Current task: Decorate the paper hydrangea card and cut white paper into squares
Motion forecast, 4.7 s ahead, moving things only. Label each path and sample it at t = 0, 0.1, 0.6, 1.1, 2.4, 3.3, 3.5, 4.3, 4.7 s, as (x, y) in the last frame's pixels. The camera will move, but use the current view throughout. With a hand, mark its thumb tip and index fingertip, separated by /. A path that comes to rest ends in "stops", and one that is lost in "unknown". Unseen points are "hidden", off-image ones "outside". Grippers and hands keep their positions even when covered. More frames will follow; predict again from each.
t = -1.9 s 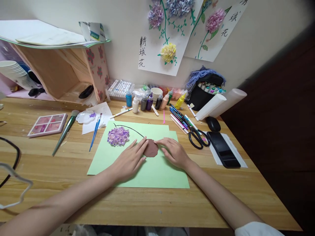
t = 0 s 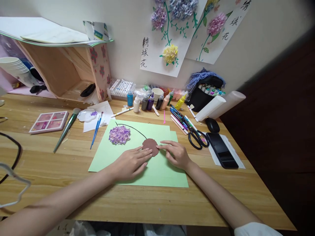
left hand: (146, 164)/(156, 155) (146, 164)/(156, 155) (146, 167)/(155, 160) (141, 154)/(148, 151) (135, 144)/(141, 142) (136, 145)/(143, 145) stops
right hand: (166, 150)/(158, 147) (166, 150)/(157, 147) (165, 148)/(156, 143) (162, 147)/(154, 139) (151, 164)/(143, 151) (149, 155)/(141, 142) (149, 155)/(141, 143) (151, 149)/(146, 136) (152, 148)/(147, 137)

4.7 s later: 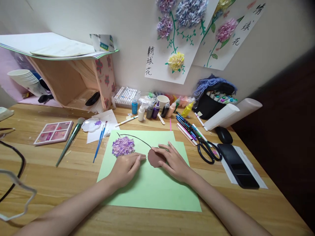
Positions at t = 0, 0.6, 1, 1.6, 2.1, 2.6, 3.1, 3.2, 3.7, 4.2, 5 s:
green card with purple hydrangea and brown circle: (141, 157) (141, 157) (141, 157) (141, 157) (141, 157) (141, 157) (141, 157) (141, 157) (141, 157) (141, 157) (140, 150)
left hand: (141, 158)/(149, 159) (142, 158)/(150, 158) (142, 159)/(151, 158) (142, 159)/(150, 158) (144, 161)/(153, 160) (142, 156)/(149, 155) (144, 159)/(149, 159) (144, 160)/(149, 159) (153, 177)/(159, 160) (167, 190)/(164, 158) (99, 155)/(105, 147)
right hand: (159, 163)/(154, 151) (159, 165)/(153, 150) (159, 166)/(153, 149) (164, 158)/(157, 149) (164, 167)/(154, 160) (159, 174)/(148, 162) (166, 183)/(154, 166) (168, 181)/(157, 164) (168, 169)/(167, 149) (170, 161)/(172, 143) (176, 153)/(177, 143)

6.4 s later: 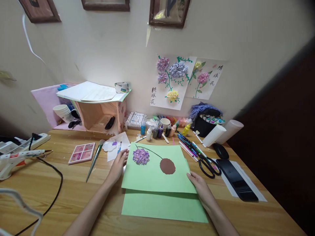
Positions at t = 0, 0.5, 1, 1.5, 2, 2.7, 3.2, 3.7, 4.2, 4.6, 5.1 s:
green card with purple hydrangea and brown circle: (157, 167) (167, 165) (244, 190) (237, 175) (230, 172) (230, 170) (230, 169) (188, 155) (187, 160) (187, 160) (218, 167)
left hand: (126, 152)/(128, 150) (127, 153)/(127, 151) (169, 164)/(171, 166) (189, 167)/(192, 169) (166, 149)/(168, 148) (181, 158)/(182, 156) (202, 162)/(203, 161) (166, 158)/(162, 156) (163, 161)/(159, 157) (164, 161)/(160, 158) (192, 166)/(188, 166)
right hand: (186, 173)/(182, 172) (200, 179)/(195, 173) outside/(283, 232) (291, 211)/(281, 203) (279, 187)/(277, 184) (271, 201)/(275, 201) (295, 212)/(287, 204) (235, 180)/(243, 174) (228, 173)/(241, 172) (229, 174)/(239, 171) (293, 196)/(276, 190)

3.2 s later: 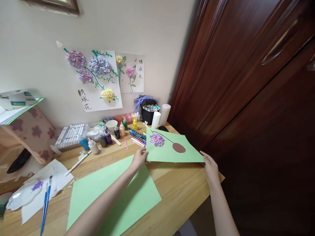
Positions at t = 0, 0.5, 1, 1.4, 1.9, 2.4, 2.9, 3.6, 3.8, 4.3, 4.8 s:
green card with purple hydrangea and brown circle: (171, 146) (141, 150) (142, 155) (142, 155) (164, 149) (166, 149) stops
left hand: (150, 152)/(150, 151) (113, 170)/(113, 167) (114, 173)/(112, 170) (113, 173)/(112, 170) (140, 163)/(139, 163) (135, 164)/(136, 161) (81, 179)/(87, 173) (80, 178)/(83, 179) (81, 177)/(84, 178) (82, 176)/(85, 177) (82, 176)/(87, 174)
right hand: (202, 156)/(200, 152) (175, 153)/(179, 145) (170, 150)/(177, 144) (171, 150)/(176, 144) (198, 147)/(193, 147) unknown

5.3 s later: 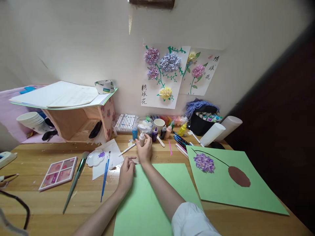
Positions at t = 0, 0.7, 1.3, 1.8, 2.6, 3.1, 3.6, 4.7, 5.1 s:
smaller white paper roll: (213, 134) (213, 134) (213, 134) (213, 134) (212, 134) (192, 147) (163, 148) (154, 149) (147, 143)
white tissue sheet: hidden hidden hidden hidden hidden hidden hidden (166, 153) (170, 148)
left hand: (134, 161)/(136, 158) (134, 161)/(137, 158) (175, 215)/(191, 196) unknown
right hand: (137, 140)/(144, 134) (140, 139)/(144, 136) (125, 149)/(122, 147) (130, 145)/(126, 145) (213, 131)/(219, 129) (202, 142)/(199, 135) (168, 146)/(170, 145) (176, 143)/(178, 144) (189, 139)/(193, 140)

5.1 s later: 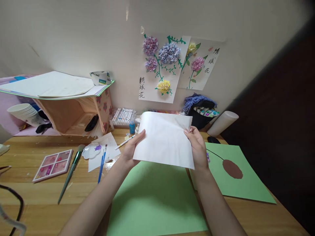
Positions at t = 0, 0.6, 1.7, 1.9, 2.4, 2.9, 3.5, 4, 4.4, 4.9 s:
green card with purple hydrangea and brown circle: (221, 168) (221, 168) (221, 168) (221, 168) (221, 168) (221, 168) (221, 168) (222, 164) (227, 158) (225, 142)
smaller white paper roll: (143, 134) (128, 128) (180, 146) (207, 127) (213, 127) stops
white tissue sheet: (166, 140) (185, 140) (158, 158) (160, 156) (158, 160) (152, 166) (156, 173) (202, 187) stops
left hand: (145, 130)/(154, 131) (126, 121)/(133, 122) (181, 153)/(178, 145) (171, 152)/(168, 143) (158, 155)/(149, 144) (148, 156)/(147, 155) (148, 162)/(146, 157) (201, 169)/(197, 169) (205, 158)/(204, 158) (197, 148)/(193, 146)
right hand: (185, 130)/(189, 132) (208, 130)/(210, 129) (184, 138)/(183, 128) (208, 126)/(215, 121) (212, 123)/(217, 122) (190, 142)/(190, 138) (179, 170)/(178, 171) (239, 195)/(233, 195) (248, 197)/(243, 200) (206, 163)/(204, 156)

